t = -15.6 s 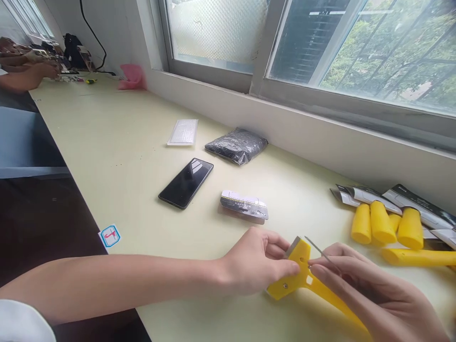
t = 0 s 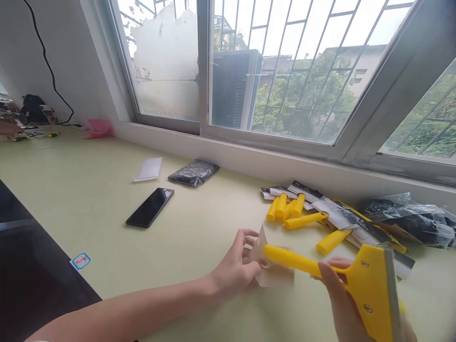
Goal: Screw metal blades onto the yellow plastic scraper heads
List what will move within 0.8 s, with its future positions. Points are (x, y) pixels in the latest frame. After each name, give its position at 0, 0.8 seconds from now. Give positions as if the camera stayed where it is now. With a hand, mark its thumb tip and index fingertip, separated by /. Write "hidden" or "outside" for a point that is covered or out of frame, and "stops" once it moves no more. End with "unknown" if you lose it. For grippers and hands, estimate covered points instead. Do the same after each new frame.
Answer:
yellow plastic scraper: (341, 275) (324, 268)
left hand: (266, 268)/(262, 242) (262, 243)/(258, 243)
right hand: (325, 261)/(334, 265) (311, 256)/(317, 253)

